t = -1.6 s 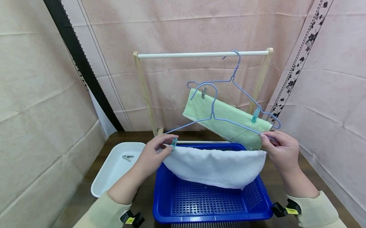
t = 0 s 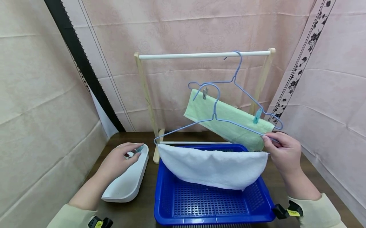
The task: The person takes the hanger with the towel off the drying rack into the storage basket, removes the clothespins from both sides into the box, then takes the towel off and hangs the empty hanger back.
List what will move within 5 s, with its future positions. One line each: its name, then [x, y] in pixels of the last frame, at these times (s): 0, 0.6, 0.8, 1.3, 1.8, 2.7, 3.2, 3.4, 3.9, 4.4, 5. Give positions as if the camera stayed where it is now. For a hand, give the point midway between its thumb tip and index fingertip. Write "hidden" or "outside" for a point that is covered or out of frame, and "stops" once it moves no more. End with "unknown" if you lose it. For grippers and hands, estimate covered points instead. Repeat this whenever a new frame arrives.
teal clothespin: [138, 149] [133, 157] [130, 159] [128, 162] [128, 164] [129, 167] [129, 165] [130, 165] [129, 165] [128, 166] [123, 168]
left hand: [141, 149] [136, 157] [134, 159] [129, 163] [126, 168] [125, 170] [126, 168] [127, 167] [126, 167] [126, 166] [128, 161]

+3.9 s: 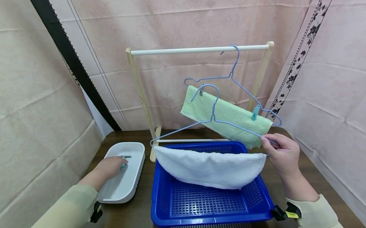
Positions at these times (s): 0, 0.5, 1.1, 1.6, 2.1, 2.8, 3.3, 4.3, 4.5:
left hand: [122, 167] [121, 167] [123, 161] [130, 156] [140, 152] [148, 150] [153, 149] stops

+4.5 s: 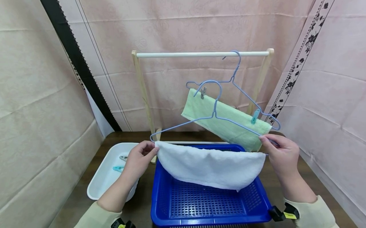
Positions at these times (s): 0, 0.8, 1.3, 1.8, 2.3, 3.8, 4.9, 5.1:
left hand: [157, 148] [162, 153] [165, 156] [168, 161] [170, 165] [176, 177] [167, 174] [165, 172]

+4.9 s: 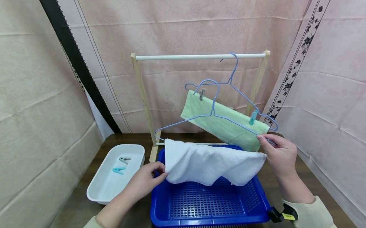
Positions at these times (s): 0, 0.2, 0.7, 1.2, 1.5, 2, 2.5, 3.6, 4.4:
left hand: [166, 174] [164, 173] [166, 171] [162, 155] [163, 150] [166, 151] [166, 154] [166, 161] [164, 163]

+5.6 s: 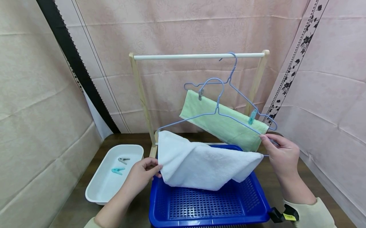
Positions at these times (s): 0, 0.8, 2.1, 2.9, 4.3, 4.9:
left hand: [160, 166] [160, 159] [160, 149] [162, 162] [161, 167] [159, 163]
right hand: [263, 136] [262, 137] [263, 138] [264, 137] [269, 138] [271, 140]

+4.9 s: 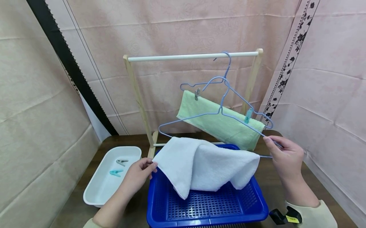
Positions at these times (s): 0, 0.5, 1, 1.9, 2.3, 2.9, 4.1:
blue wire hanger: [220, 113] [219, 115] [217, 117] [215, 119] [214, 119] [215, 117] [219, 116]
left hand: [155, 164] [153, 158] [157, 155] [167, 151] [168, 154] [167, 160] [163, 164]

